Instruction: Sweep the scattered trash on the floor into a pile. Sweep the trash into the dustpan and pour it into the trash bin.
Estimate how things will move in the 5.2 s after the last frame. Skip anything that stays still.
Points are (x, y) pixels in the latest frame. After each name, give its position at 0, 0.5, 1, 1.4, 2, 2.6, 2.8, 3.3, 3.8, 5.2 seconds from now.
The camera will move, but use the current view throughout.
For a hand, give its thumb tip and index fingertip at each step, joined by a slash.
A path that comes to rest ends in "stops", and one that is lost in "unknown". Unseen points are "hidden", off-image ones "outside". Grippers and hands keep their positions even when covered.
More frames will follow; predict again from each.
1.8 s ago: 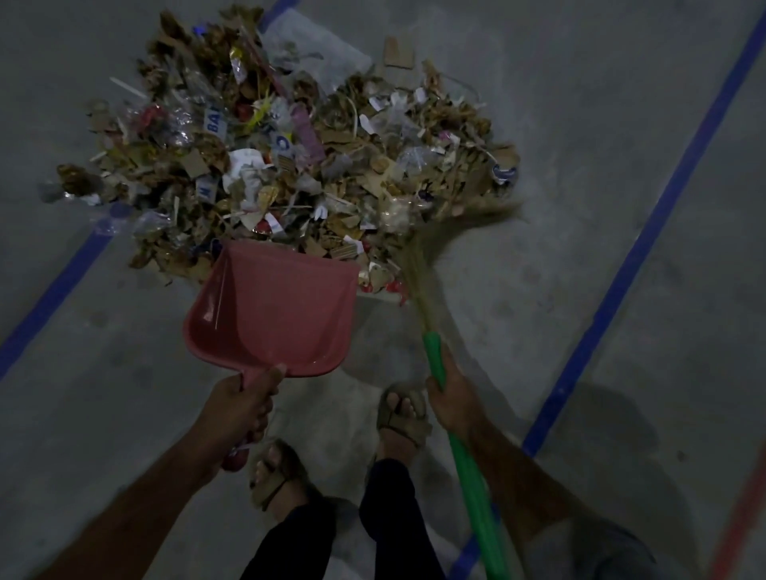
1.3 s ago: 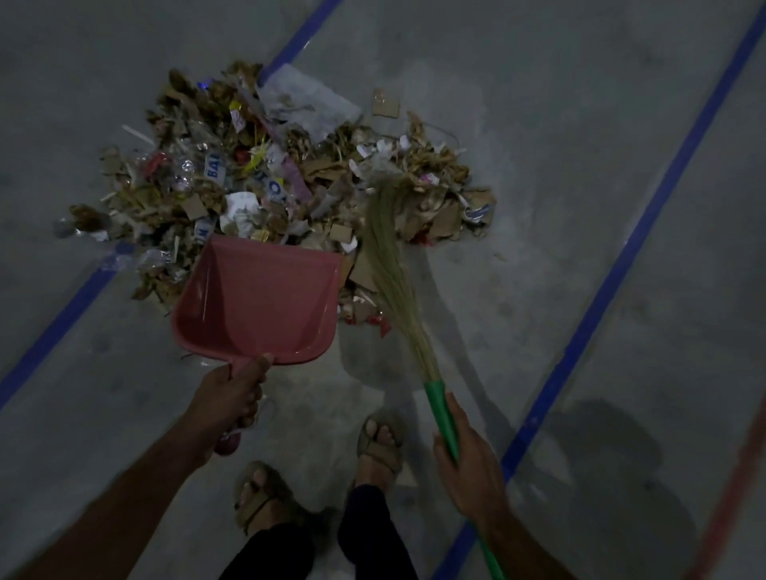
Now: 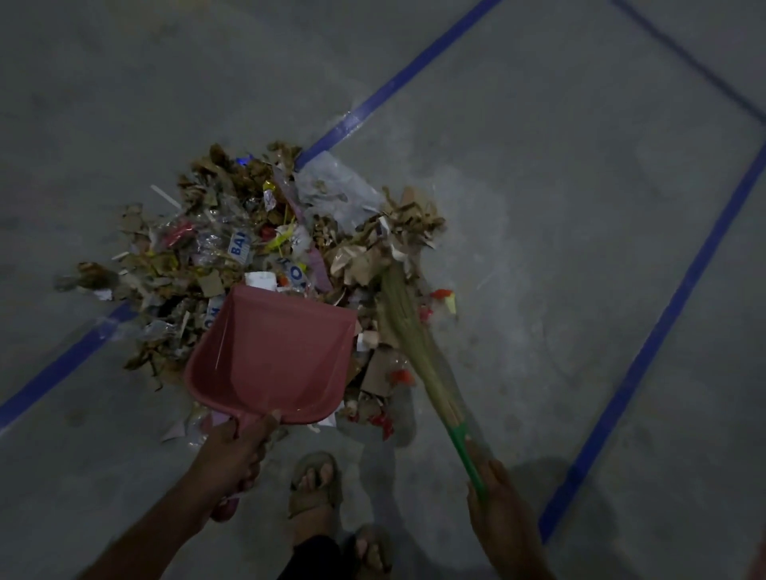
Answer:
red plastic dustpan: (275, 356) (255, 335) (224, 393) (129, 508) (150, 568) (202, 481) (220, 453) (228, 437) (228, 409) outside
grass broom with green handle: (433, 377) (434, 339) (424, 322) (361, 406) (320, 443) (314, 355) (319, 348) (324, 324) (320, 329) outside
pile of cardboard, paper and plastic scraps: (275, 263) (268, 258) (277, 282) (271, 301) (261, 310) (261, 310) (261, 310) (261, 310) (273, 304) (334, 324)
left hand: (278, 414)/(256, 443) (263, 393)/(245, 423) (243, 448)/(236, 480) (178, 553)/outside outside (215, 536)/(205, 561) (230, 502)/(218, 521) (237, 470)/(230, 489) (239, 430)/(226, 439) outside
right hand: (467, 495)/(467, 437) (488, 473)/(492, 415) (464, 389)/(461, 349) (452, 508)/(437, 466) (426, 495)/(410, 448) (391, 427)/(388, 387) (381, 403)/(380, 364) (391, 376)/(379, 343) (401, 345)/(369, 330) outside

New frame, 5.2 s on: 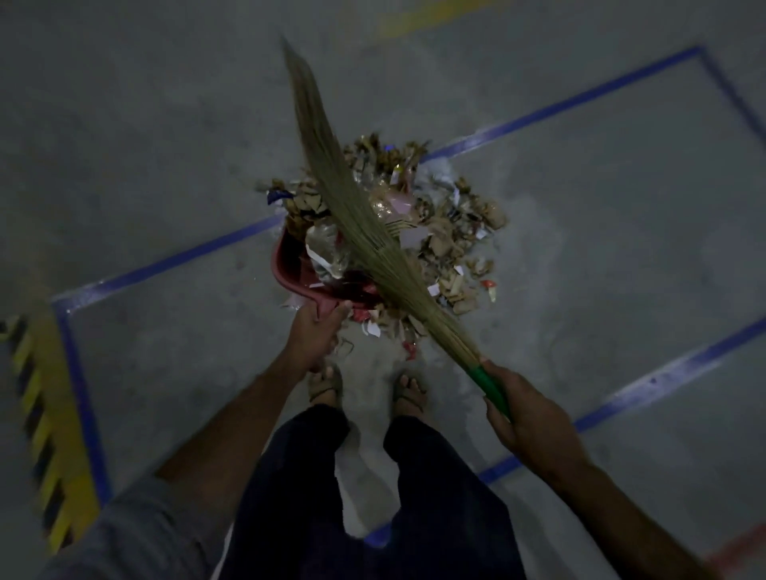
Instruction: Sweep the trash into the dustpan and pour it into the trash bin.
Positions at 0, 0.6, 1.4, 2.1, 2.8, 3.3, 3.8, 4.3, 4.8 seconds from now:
red plastic dustpan: (309, 275) (260, 441) outside outside outside outside outside outside outside
grass broom with green handle: (401, 285) (400, 539) outside outside outside outside outside outside outside
left hand: (349, 301)/(329, 322) (314, 491)/(295, 508) outside outside outside unknown
right hand: (485, 410)/(484, 361) outside outside outside outside unknown

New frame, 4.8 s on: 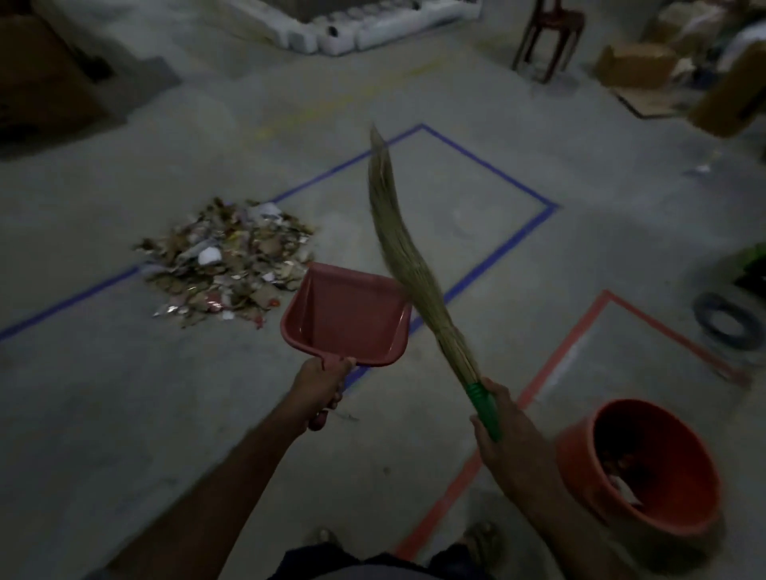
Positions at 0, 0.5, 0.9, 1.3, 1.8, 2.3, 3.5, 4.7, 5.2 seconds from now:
red plastic dustpan: (347, 316) (135, 336) (127, 282) (141, 249) (190, 288) (217, 294) (140, 202) (150, 216) (388, 314)
grass broom with green handle: (433, 311) (259, 280) (224, 234) (209, 215) (244, 252) (268, 276) (194, 207) (201, 263) (432, 403)
pile of cardboard, paper and plastic scraps: (230, 261) (230, 261) (230, 261) (230, 261) (230, 261) (249, 268) (263, 270) stops
left hand: (353, 361)/(341, 376) (154, 372)/(145, 385) (136, 313)/(128, 321) (143, 275)/(136, 277) (188, 301)/(181, 307) (218, 302)/(214, 306) (160, 211)/(154, 221) (167, 245)/(149, 258) (390, 356)/(366, 361)
right hand: (471, 420)/(485, 380) (305, 352)/(312, 321) (256, 286)/(259, 263) (232, 248)/(236, 231) (256, 272)/(257, 262) (298, 285)/(288, 280) (231, 241)/(226, 221) (187, 364)/(208, 340) (384, 560)/(421, 525)

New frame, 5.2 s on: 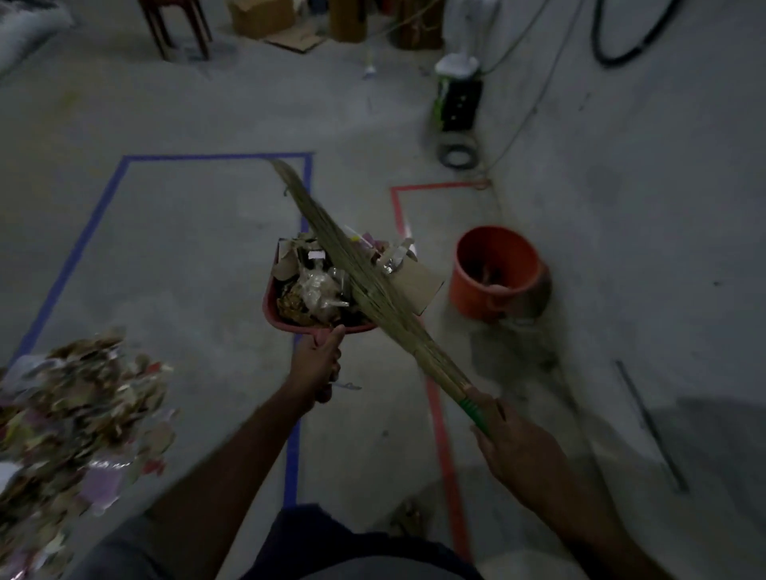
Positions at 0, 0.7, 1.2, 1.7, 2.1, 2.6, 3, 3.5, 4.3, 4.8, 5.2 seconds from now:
red plastic dustpan: (311, 301) (469, 212) (479, 227) (484, 228) (492, 217) (464, 178) (339, 228) (122, 478) outside outside outside
grass broom with green handle: (401, 325) (523, 237) (520, 246) (539, 247) (562, 231) (514, 170) (393, 195) (186, 371) outside outside outside
left hand: (343, 328)/(331, 349) (484, 233)/(478, 244) (491, 241)/(488, 248) (496, 248)/(487, 247) (495, 228)/(486, 240) (475, 206)/(474, 212) (369, 257)/(374, 274) (186, 485)/(194, 505) outside outside outside
right hand: (474, 438)/(470, 393) (555, 307)/(560, 282) (542, 287)/(545, 270) (559, 289)/(561, 278) (584, 271)/(585, 257) (562, 228)/(559, 202) (471, 248)/(457, 216) (325, 376)/(284, 350) outside outside outside

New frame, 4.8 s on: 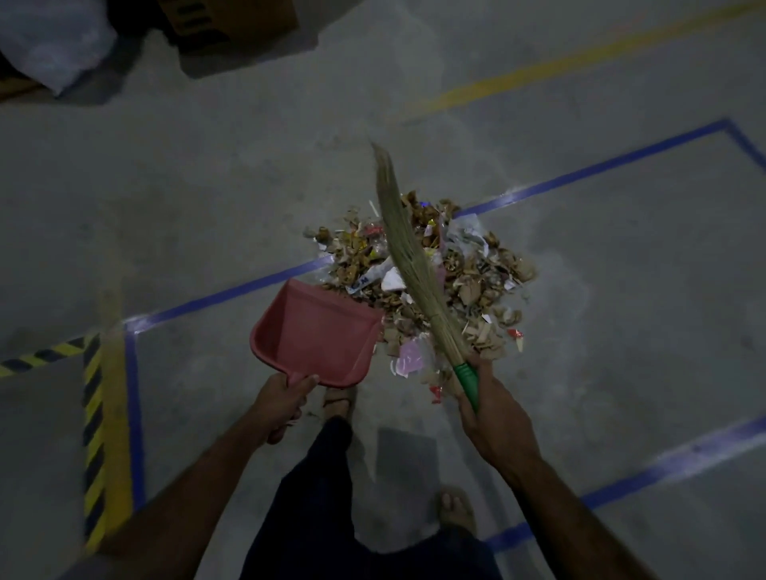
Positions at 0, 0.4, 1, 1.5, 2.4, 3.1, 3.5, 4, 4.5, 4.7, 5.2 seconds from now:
red plastic dustpan: (317, 335) (314, 292) (349, 285) (357, 294) (344, 221) (280, 271) (349, 395) outside outside outside outside
grass broom with green handle: (433, 305) (406, 280) (416, 296) (411, 320) (419, 281) (359, 375) (430, 537) outside outside outside outside
pile of cardboard, paper and plastic scraps: (425, 281) (425, 281) (426, 273) (432, 275) (420, 248) stops
left hand: (316, 378)/(302, 391) (309, 318)/(296, 323) (346, 299)/(338, 303) (360, 309)/(360, 310) (359, 249)/(344, 266) (293, 318)/(266, 332) (353, 449)/(315, 462) outside outside outside outside
right hand: (457, 391)/(470, 356) (418, 342)/(427, 316) (445, 330)/(435, 316) (434, 367)/(430, 348) (438, 390)/(440, 343) (348, 546)/(371, 501) outside outside outside outside unknown

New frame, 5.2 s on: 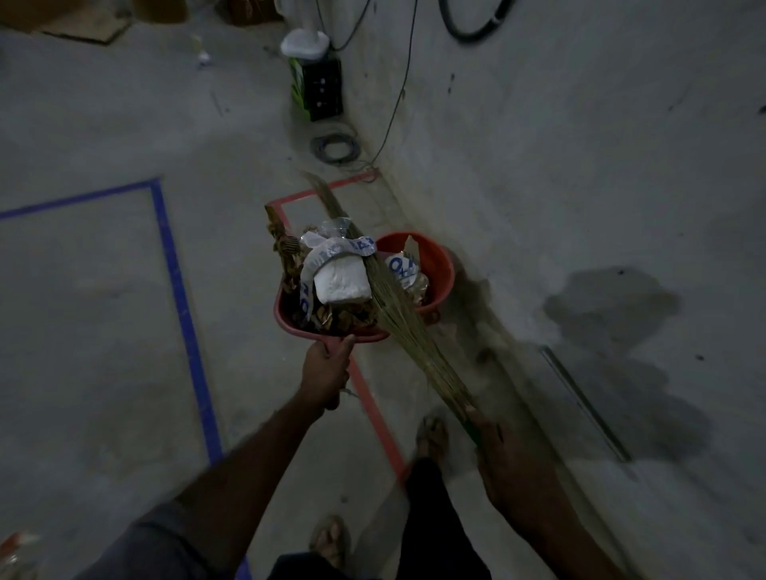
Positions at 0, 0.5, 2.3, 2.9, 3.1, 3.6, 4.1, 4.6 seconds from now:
red plastic dustpan: (328, 311) (389, 269) (323, 230) outside outside outside outside outside
grass broom with green handle: (413, 335) (448, 282) (403, 215) (136, 502) outside outside outside outside
left hand: (351, 336)/(338, 357) (407, 281)/(399, 288) (348, 263)/(342, 280) outside outside outside outside outside
right hand: (480, 464)/(467, 413) (500, 344)/(488, 309) (468, 277)/(455, 244) (332, 465)/(289, 441) outside outside outside outside

